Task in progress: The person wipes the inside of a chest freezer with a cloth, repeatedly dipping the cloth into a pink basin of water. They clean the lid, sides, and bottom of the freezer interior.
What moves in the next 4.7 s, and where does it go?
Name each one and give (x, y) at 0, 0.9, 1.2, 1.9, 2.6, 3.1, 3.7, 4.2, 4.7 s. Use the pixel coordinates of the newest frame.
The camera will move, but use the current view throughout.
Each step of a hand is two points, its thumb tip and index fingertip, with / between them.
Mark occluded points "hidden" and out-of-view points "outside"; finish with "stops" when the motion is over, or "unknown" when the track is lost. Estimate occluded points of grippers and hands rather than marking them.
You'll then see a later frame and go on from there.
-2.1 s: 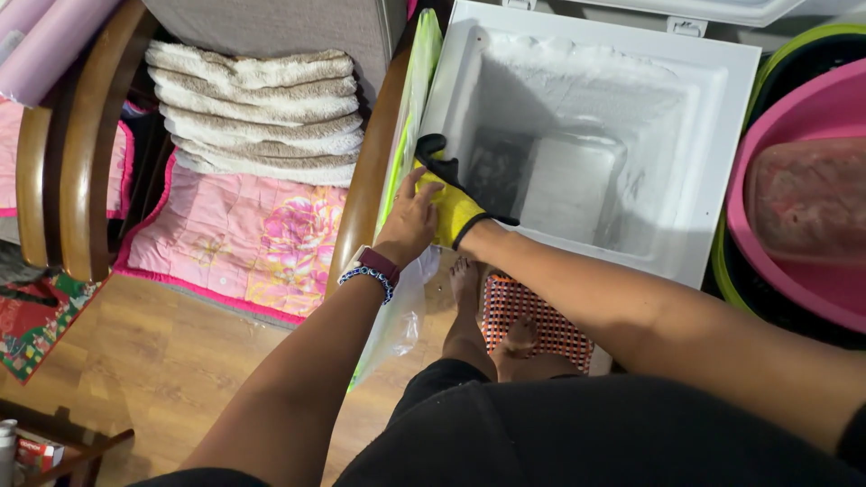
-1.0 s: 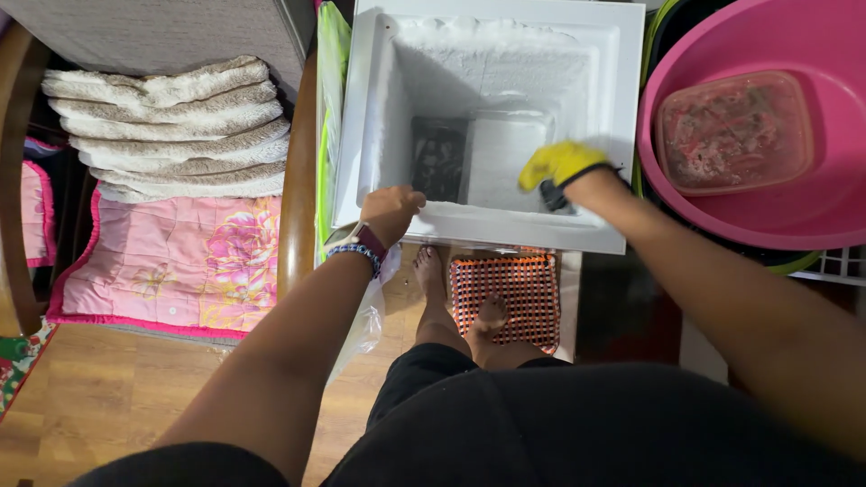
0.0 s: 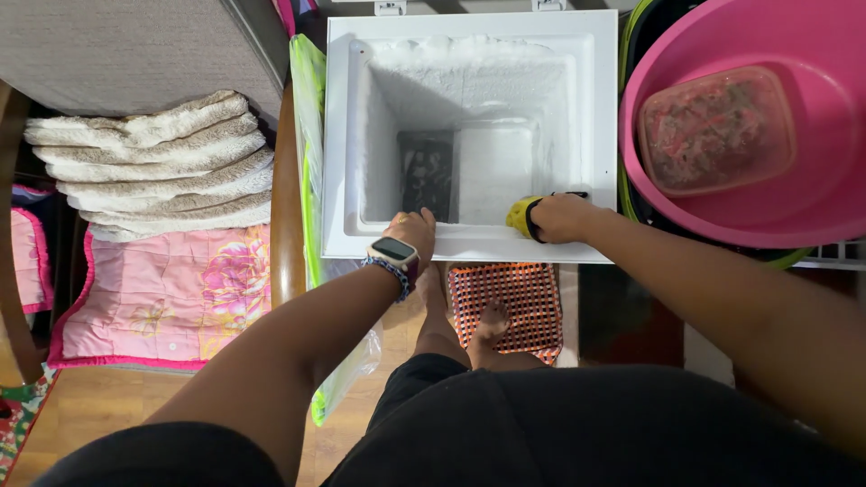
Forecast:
yellow and dark gray cloth: (528, 216) (536, 211) (540, 206) (521, 223) (519, 228) (526, 228) (495, 145) (465, 70) (401, 41)
left hand: (413, 264)/(420, 210) (408, 255)/(427, 219) (426, 240)/(418, 232) (445, 242)/(448, 237) (440, 252)/(441, 251) (426, 236)/(440, 221) (397, 178)/(410, 156) (376, 174)/(391, 154) (373, 170)/(388, 149)
right hand: (540, 234)/(547, 229) (544, 231)/(543, 227) (557, 218)/(552, 207) (533, 236)/(533, 237) (541, 245)/(531, 243) (548, 246)/(540, 241) (503, 127)/(505, 123) (468, 64)/(476, 40) outside

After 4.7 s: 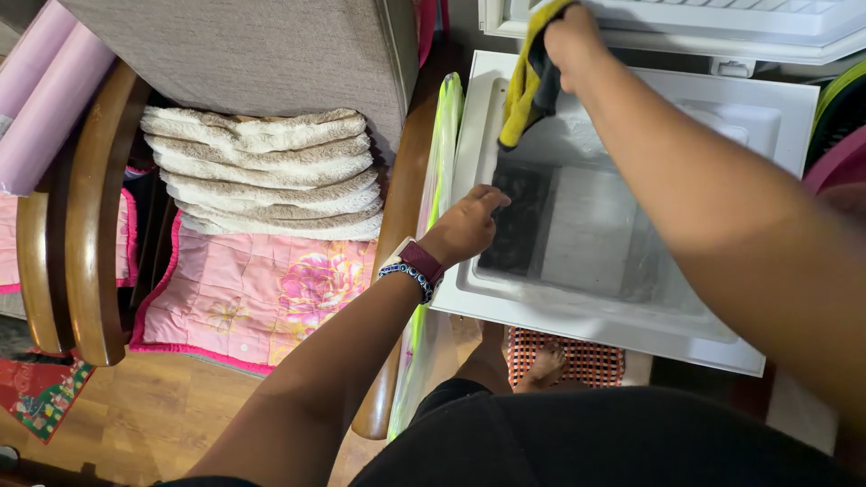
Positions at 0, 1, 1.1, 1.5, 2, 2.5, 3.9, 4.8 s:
yellow and dark gray cloth: (532, 74) (581, 72) (588, 72) (621, 71) outside outside outside outside
left hand: (485, 219)/(506, 200) (488, 211)/(509, 191) (488, 211)/(509, 191) (560, 183)/(535, 94) (839, 60)/outside outside outside outside

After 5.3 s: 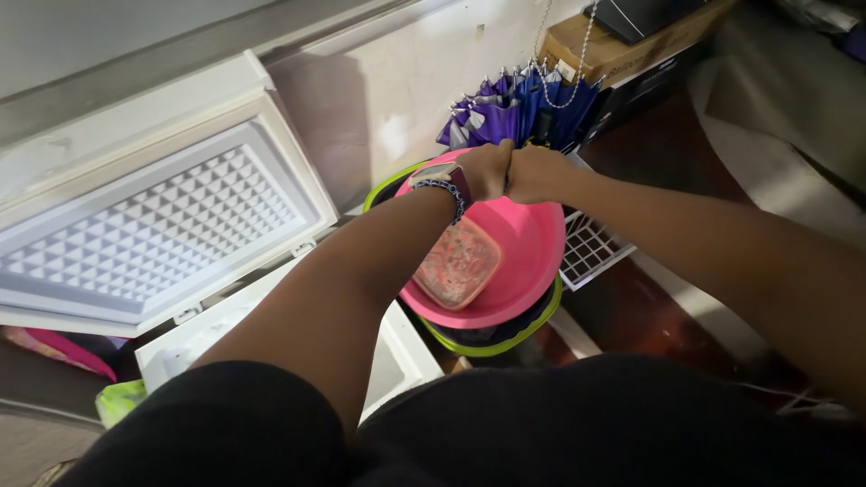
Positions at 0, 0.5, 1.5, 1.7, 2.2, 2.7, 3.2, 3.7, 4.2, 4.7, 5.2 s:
yellow and dark gray cloth: (509, 173) (530, 155) (506, 171) (468, 191) (349, 268) (280, 359) (245, 395) (276, 250) (260, 245) (261, 197) (137, 200)
left hand: (506, 184)/(504, 158) (517, 155)/(527, 135) (478, 174)/(485, 146) (445, 192)/(438, 186) (308, 263)/(307, 270) (259, 331)/(275, 314) (179, 359)/(181, 346) (133, 430)/(142, 412) outside/(117, 471) (107, 485)/(122, 466) (112, 475)/(127, 457)
right hand: (507, 191)/(518, 185) (511, 177)/(525, 173) (506, 185)/(509, 169) (479, 201)/(487, 182) (358, 254)/(355, 250) (265, 292)/(268, 292) (260, 313)/(244, 330) (261, 217)/(245, 224) (258, 210)/(249, 210) (238, 163)/(241, 163) (114, 203)/(113, 196)

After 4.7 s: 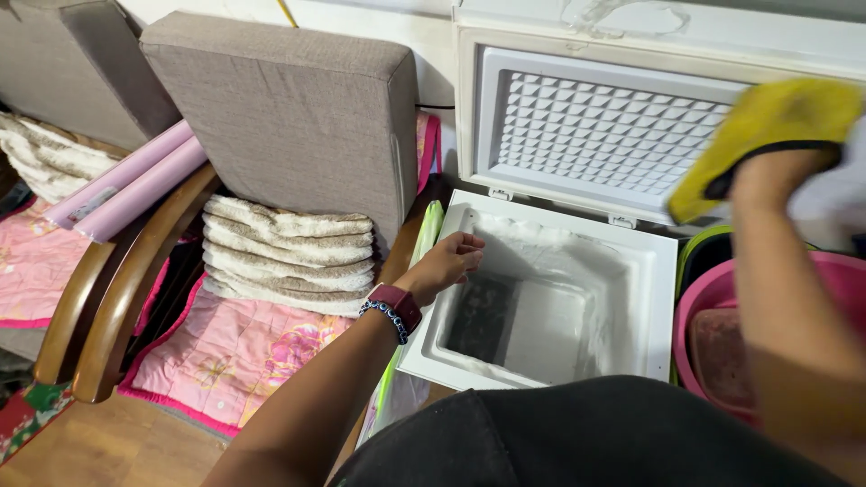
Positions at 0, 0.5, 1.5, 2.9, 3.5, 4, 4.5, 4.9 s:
yellow and dark gray cloth: (765, 135) (754, 64) outside (665, 320) (663, 321) (596, 421) (587, 410) (584, 417)
left hand: (480, 255)/(482, 246) (489, 253)/(492, 245) (494, 256)/(498, 247) (478, 396)/(474, 362) (482, 394)/(475, 354) (476, 370)/(475, 351) (464, 363)/(473, 345) (429, 335)/(428, 307)
right hand: (810, 88)/(795, 87) (736, 52)/(735, 41) (862, 163)/outside (641, 321)/(656, 310) (632, 351)/(644, 337) (593, 454)/(588, 427) (592, 403)/(589, 394) (591, 419)/(583, 406)

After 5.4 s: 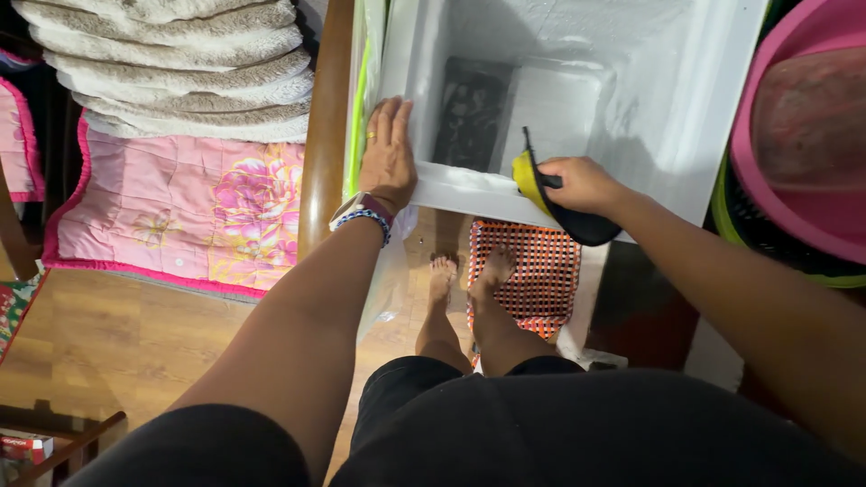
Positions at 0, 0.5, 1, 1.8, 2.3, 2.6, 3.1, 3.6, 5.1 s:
yellow and dark gray cloth: (552, 196) (503, 195) (509, 205) (484, 152) (440, 162) (450, 149) (434, 151) (449, 151) (444, 140)
right hand: (541, 189)/(532, 174) (495, 183)/(484, 165) (467, 191)/(467, 177) (488, 118)/(487, 109) (415, 126)/(435, 109) (446, 130)/(452, 118) (408, 111)/(427, 80) (436, 105)/(439, 87) (431, 67)/(438, 59)

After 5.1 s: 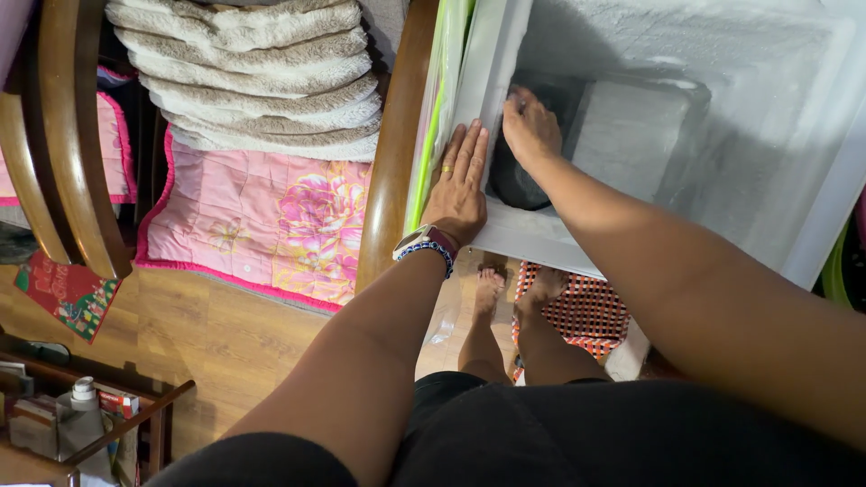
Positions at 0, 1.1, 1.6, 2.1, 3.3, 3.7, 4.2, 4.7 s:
yellow and dark gray cloth: (514, 169) (522, 132) (521, 125) (530, 119) (535, 139) (534, 144) (534, 133) (537, 134)
right hand: (508, 96)/(514, 85) (511, 63)/(521, 56) (505, 38)/(520, 42) (525, 44)/(534, 34) (516, 54)/(513, 62) (518, 61)/(511, 76) (511, 66)/(501, 80) (510, 67)/(511, 78)

